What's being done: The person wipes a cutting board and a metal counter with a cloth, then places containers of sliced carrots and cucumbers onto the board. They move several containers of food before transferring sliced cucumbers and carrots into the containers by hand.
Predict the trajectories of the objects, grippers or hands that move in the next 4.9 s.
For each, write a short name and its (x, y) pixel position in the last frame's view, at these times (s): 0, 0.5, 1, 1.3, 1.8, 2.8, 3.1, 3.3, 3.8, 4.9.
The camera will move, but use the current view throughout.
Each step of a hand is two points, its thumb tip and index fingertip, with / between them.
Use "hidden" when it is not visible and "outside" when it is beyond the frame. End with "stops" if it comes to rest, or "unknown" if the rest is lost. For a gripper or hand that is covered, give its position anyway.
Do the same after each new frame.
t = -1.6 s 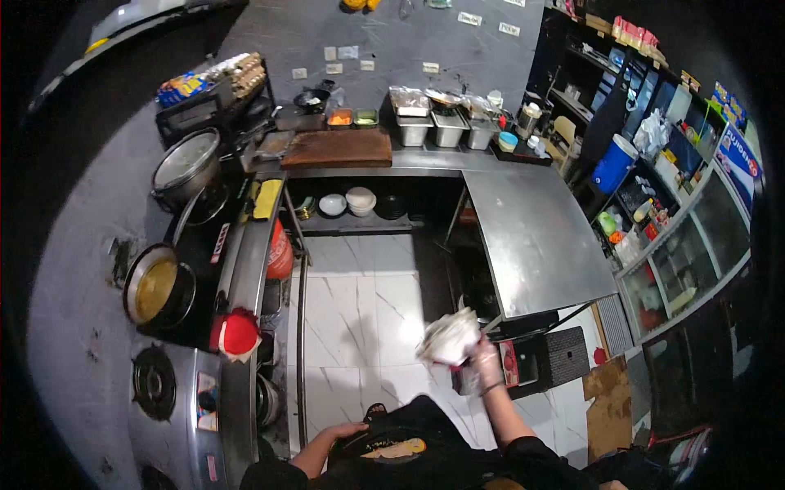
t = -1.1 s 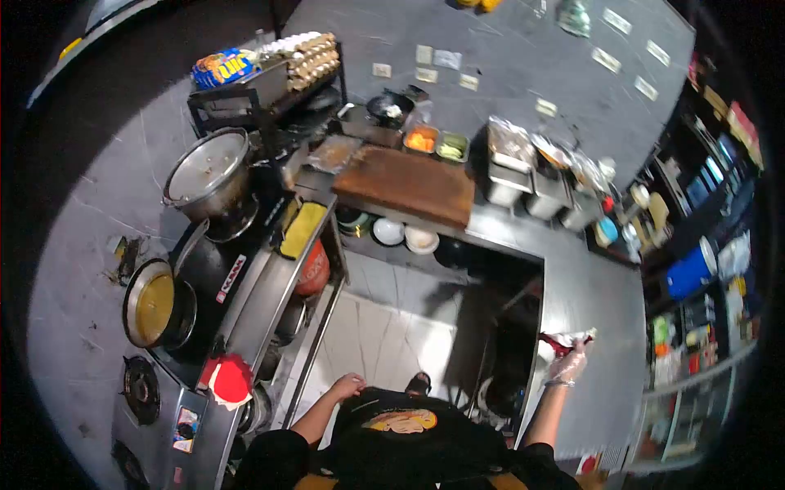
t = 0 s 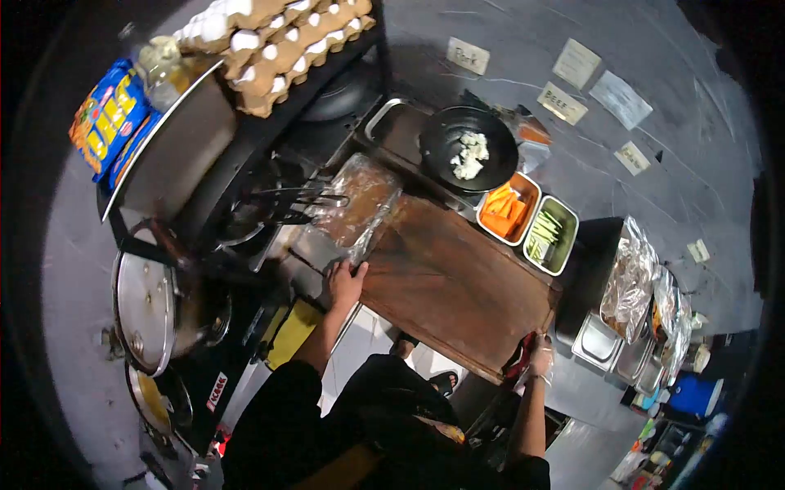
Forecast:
red and brown cloth with white trim: (520, 358) (487, 420) (504, 466) outside outside outside outside outside outside outside
wooden cutting board: (454, 284) (462, 339) (501, 411) (527, 454) (544, 475) (539, 470) (539, 470) (539, 470) (539, 470) (542, 481)
left hand: (365, 264)/(351, 261) (375, 286)/(366, 285) (448, 351)/(430, 334) (528, 424)/(509, 404) (578, 446)/(576, 425) outside outside outside (585, 445)/(595, 438) (566, 432)/(571, 427)
right hand: (537, 330)/(533, 336) (522, 399)/(516, 404) (537, 465)/(528, 468) outside outside outside outside outside outside outside

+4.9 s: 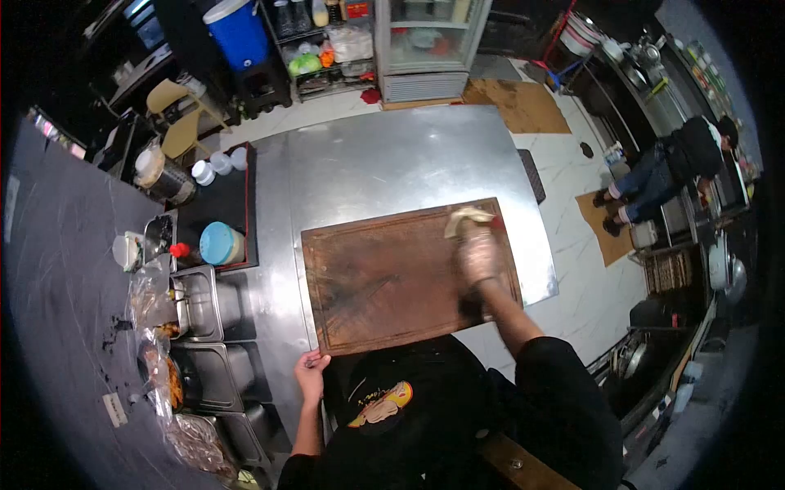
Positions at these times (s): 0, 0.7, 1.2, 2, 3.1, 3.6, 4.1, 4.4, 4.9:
red and brown cloth with white trim: (472, 223) (481, 223) (374, 348) (402, 268) stops
metal container of sliced carrots: outside outside outside outside outside outside (421, 379) (478, 301) (469, 285)
metal container of sliced cucumbers: (221, 481) (221, 481) (221, 481) (221, 481) (247, 473) (354, 473) (520, 321) (562, 308) (540, 297)
left hand: (328, 355)/(320, 347) (332, 343)/(324, 337) (370, 382)/(362, 379) (373, 477)/(368, 471) outside outside (419, 409)/(416, 390) (460, 325)/(456, 320) (456, 307)/(450, 309)
right hand: (465, 229)/(464, 230) (466, 239)/(470, 216) (378, 363)/(358, 365) (392, 443)/(377, 447) (260, 457)/(269, 452) (377, 436)/(383, 435) (524, 321)/(524, 319) (547, 315)/(547, 320) (534, 305)/(536, 309)

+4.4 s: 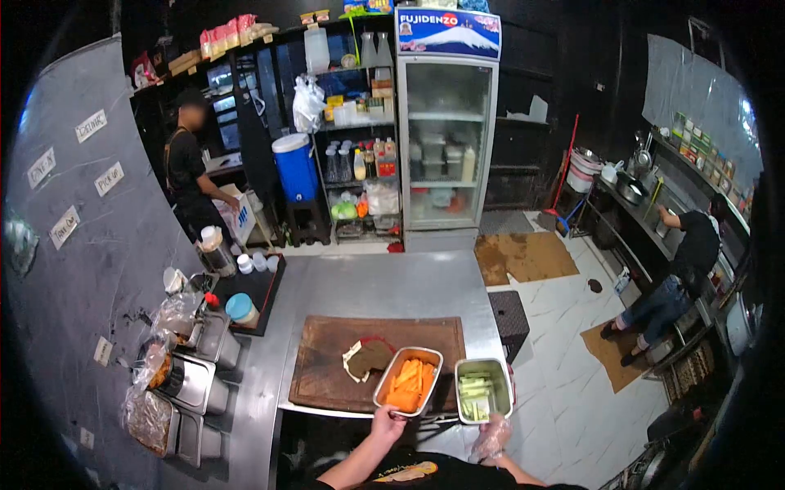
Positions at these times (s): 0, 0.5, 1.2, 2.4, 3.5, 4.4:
red and brown cloth with white trim: (367, 358) (367, 358) (367, 358) (367, 358) (367, 358) (257, 434)
metal container of sliced carrots: (408, 382) (404, 370) (391, 362) stops
metal container of sliced cucumbers: (482, 391) (460, 380) (443, 359) (428, 367) stops
left hand: (394, 403)/(392, 399) (395, 390)/(390, 391) (388, 384)/(381, 387) outside unknown
right hand: (486, 410)/(486, 416) (471, 400)/(473, 404) (449, 382)/(450, 386) (279, 489)/outside (272, 456)/(275, 451) (257, 431)/(259, 424)

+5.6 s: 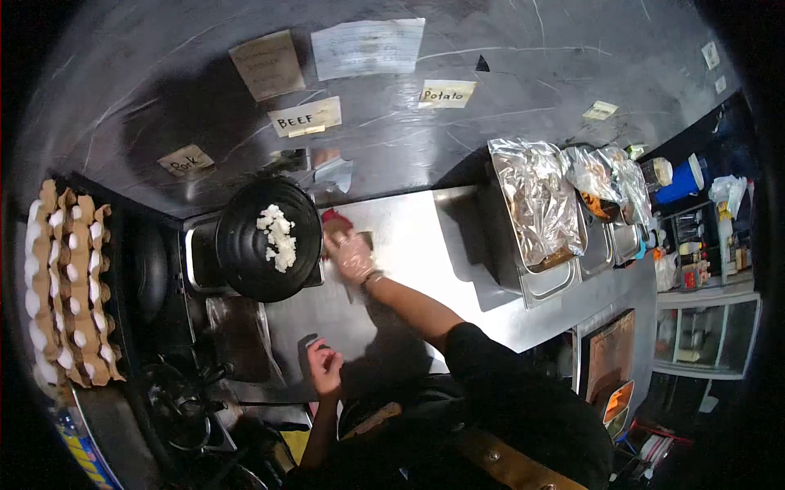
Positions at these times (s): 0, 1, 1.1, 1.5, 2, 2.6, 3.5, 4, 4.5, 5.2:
red and brown cloth with white trim: (336, 227) (415, 262) (449, 235) (430, 346) (447, 211) (426, 311) (526, 416) (524, 426) stops
left hand: (339, 351)/(323, 337) (344, 361)/(328, 346) (343, 370)/(327, 355) (343, 361)/(329, 346) (345, 358)/(332, 345) (354, 362)/(347, 348) (501, 420)/(500, 421) (482, 405)/(478, 405) (475, 390)/(469, 389) (468, 391)/(462, 387)
right hand: (341, 243)/(334, 225) (419, 282)/(410, 261) (447, 255)/(445, 235) (443, 358)/(429, 351) (447, 223)/(451, 211) (447, 340)/(439, 334) (538, 437)/(543, 428) (534, 447)/(541, 441) (538, 451)/(545, 444) (537, 453)/(545, 448)

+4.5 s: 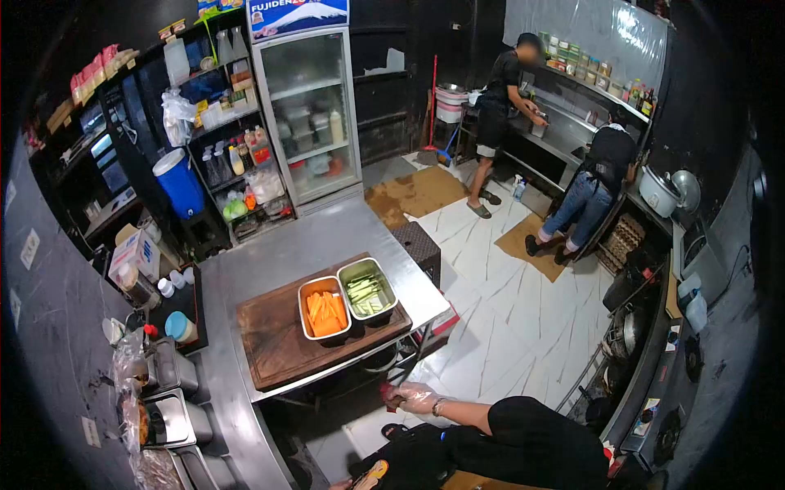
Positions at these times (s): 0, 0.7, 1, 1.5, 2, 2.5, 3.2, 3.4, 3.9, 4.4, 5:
red and brown cloth with white trim: (390, 396) (394, 395) (388, 399) (269, 407) (221, 378) stops
left hand: (351, 474)/(354, 477) (354, 479)/(356, 481) (356, 480)/(355, 480) outside outside unknown
right hand: (402, 401)/(392, 394) (407, 399)/(398, 391) (398, 405)/(388, 399) (264, 430)/(251, 427) outside unknown

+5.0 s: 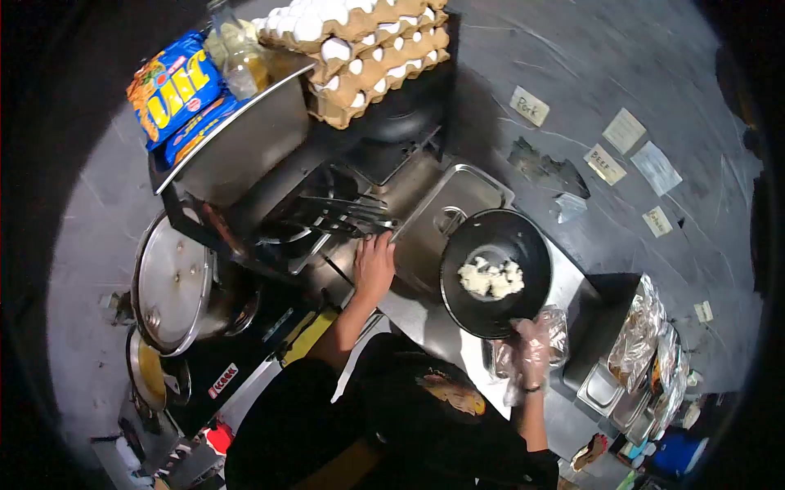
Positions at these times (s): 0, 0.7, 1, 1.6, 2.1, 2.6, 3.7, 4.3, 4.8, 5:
plastic-wrapped food container: (540, 339) (540, 339) (540, 339) (540, 339) (540, 339) (540, 339) (540, 339) (540, 339) (546, 358) (549, 369)
black bowl with white food pieces: (495, 273) (576, 329) (573, 321) (564, 317) (558, 312) (557, 310) (481, 177) (476, 161) stops
long steel food pan: (442, 243) (468, 239) (468, 239) (451, 239) (452, 210) (450, 203) (444, 196) (440, 204) stops
long steel pan lid: (449, 223) (444, 217) (441, 204) (439, 225) (449, 199) (448, 192) (445, 189) (449, 197) stops
left hand: (390, 245)/(390, 232) (458, 210)/(449, 207) (456, 196)/(447, 200) (461, 221)/(453, 212) (465, 192)/(458, 185) (463, 185)/(456, 177) (450, 245)/(450, 230) (482, 300)/(484, 296) (574, 361)/(575, 358) (590, 370)/(590, 360)
right hand: (520, 319)/(520, 302) (572, 367)/(567, 362) (569, 360)/(573, 348) (564, 354)/(565, 344) (559, 350)/(558, 342) (559, 349)/(558, 342) (500, 207)/(489, 210) (507, 288)/(516, 282) (521, 370)/(522, 373) (526, 381)/(525, 387)

